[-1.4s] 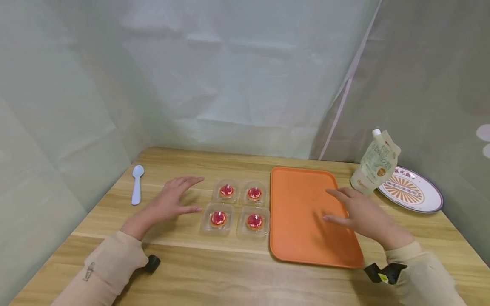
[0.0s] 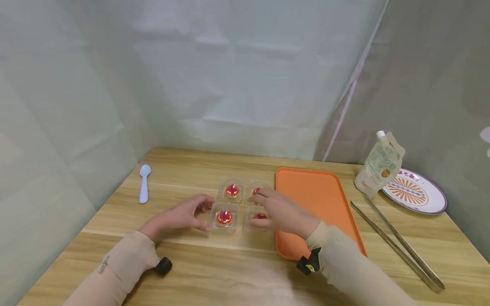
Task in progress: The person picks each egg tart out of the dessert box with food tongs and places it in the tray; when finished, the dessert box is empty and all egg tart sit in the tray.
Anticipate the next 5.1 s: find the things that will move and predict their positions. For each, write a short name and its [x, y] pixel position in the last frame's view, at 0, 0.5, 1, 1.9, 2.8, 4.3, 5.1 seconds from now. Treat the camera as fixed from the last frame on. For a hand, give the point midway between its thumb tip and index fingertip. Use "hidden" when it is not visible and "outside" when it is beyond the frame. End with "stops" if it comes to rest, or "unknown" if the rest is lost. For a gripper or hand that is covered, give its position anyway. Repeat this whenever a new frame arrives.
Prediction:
clear plastic dessert box lid: [224, 217] [224, 217] [224, 217] [223, 216] [224, 214] [242, 211] [232, 223]
left hand: [204, 217] [206, 218] [206, 218] [206, 218] [206, 216] [224, 213] [221, 224]
right hand: [240, 213] [220, 212] [211, 215] [208, 214] [207, 213] [232, 208] [234, 224]

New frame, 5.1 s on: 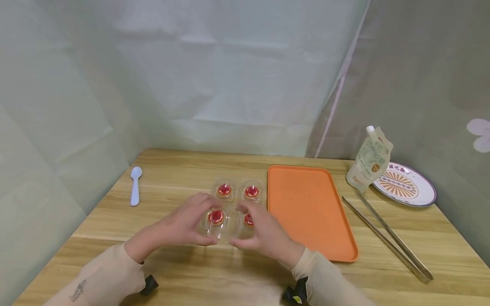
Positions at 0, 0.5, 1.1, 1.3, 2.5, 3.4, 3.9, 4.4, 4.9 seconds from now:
clear plastic dessert box lid: [223, 223] [215, 241] [212, 248] stops
left hand: [212, 224] [200, 242] [198, 250] [198, 250] [209, 228] [231, 216] [233, 218] stops
right hand: [224, 224] [217, 243] [214, 250] [215, 251] [231, 231] [245, 216] [236, 218] stops

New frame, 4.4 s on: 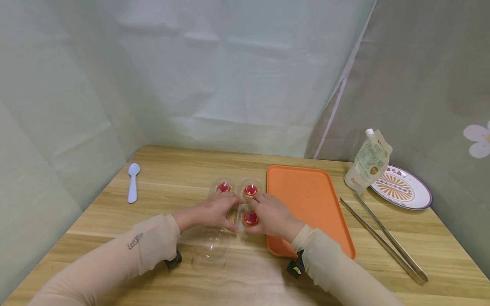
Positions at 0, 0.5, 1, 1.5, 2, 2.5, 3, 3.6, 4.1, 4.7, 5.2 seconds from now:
clear plastic dessert box lid: [250, 217] [251, 217] [251, 217] [252, 215] [257, 212] [271, 211] [264, 222] [259, 234] [255, 246] [251, 250] [250, 251]
left hand: [233, 218] [233, 220] [233, 221] [233, 218] [232, 215] [235, 214] [243, 221] [247, 237] [241, 247] [238, 251] [236, 251]
right hand: [236, 219] [234, 217] [232, 216] [236, 214] [247, 211] [260, 210] [259, 219] [258, 234] [256, 245] [252, 253] [252, 253]

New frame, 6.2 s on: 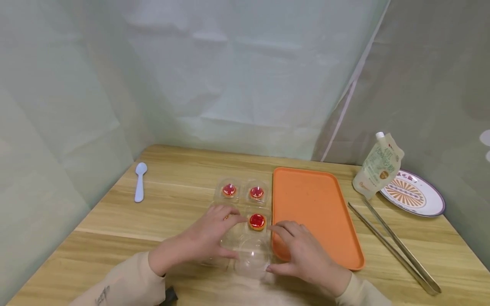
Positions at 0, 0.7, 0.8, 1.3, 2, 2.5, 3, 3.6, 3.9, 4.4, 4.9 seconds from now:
left hand: [235, 238] [216, 192] [212, 187] [205, 181] [210, 188] [210, 190] stops
right hand: [259, 249] [254, 211] [252, 205] [238, 186] [222, 183] [216, 187] [211, 189] stops

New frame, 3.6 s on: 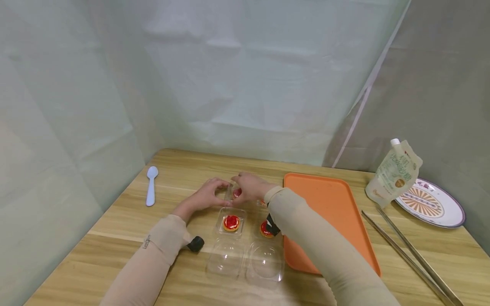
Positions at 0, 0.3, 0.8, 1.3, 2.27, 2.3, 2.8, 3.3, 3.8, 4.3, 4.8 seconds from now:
clear plastic dessert box lid: [237, 192] [236, 192] [236, 192] [236, 190] [240, 183] [240, 183] [251, 173] [255, 165] [253, 165] [248, 172] [244, 176]
right hand: [222, 192] [221, 191] [221, 194] [221, 192] [227, 183] [227, 182] [233, 172] [239, 163] [239, 164] [241, 171] [242, 175]

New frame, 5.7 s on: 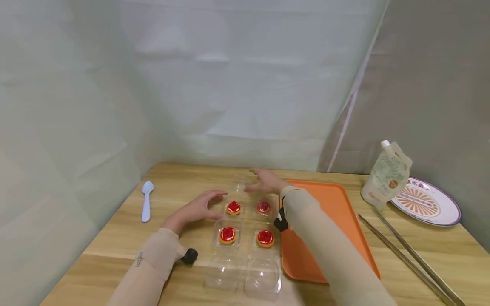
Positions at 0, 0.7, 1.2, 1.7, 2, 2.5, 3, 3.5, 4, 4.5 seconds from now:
clear plastic dessert box lid: [263, 207] [263, 207] [263, 207] [263, 207] [263, 207] [263, 205] [264, 205] [264, 203] [267, 200] [271, 195]
left hand: [218, 204] [224, 198] [238, 200] [245, 205] [245, 206] [247, 207] stops
right hand: [239, 180] [243, 184] [250, 195] [251, 206] [251, 205] [249, 205] [249, 203] [249, 202] [254, 200] [257, 196]

